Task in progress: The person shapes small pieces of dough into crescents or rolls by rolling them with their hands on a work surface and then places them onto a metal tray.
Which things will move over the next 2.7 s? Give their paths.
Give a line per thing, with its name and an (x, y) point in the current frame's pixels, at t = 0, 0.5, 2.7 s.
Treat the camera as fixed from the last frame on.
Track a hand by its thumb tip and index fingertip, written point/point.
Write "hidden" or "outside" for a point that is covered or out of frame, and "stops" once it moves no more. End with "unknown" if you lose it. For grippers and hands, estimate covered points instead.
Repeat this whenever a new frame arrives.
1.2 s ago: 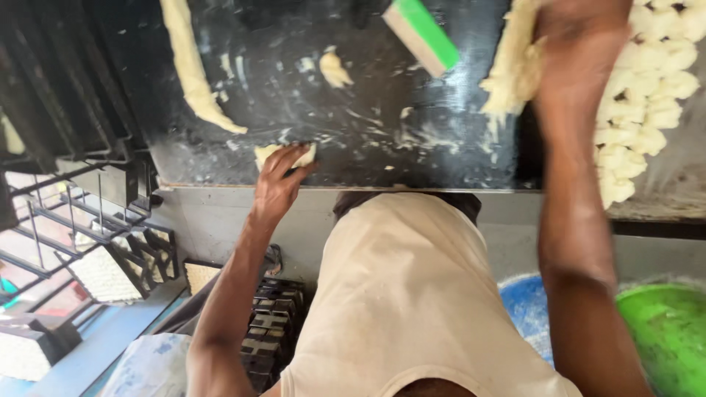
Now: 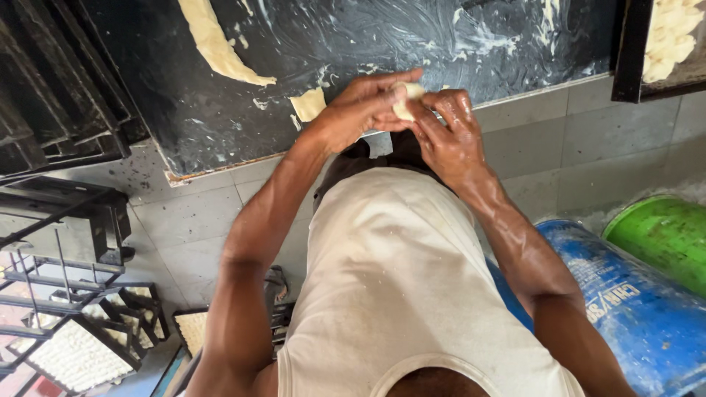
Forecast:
small dough piece: (406, 101) (437, 76) hidden
flat square dough piece: (308, 105) (308, 105) (336, 65)
left hand: (400, 96)/(415, 76) (437, 75)/(443, 57) (332, 65)/(334, 42)
right hand: (402, 121)/(410, 100) (454, 124)/(448, 114) outside

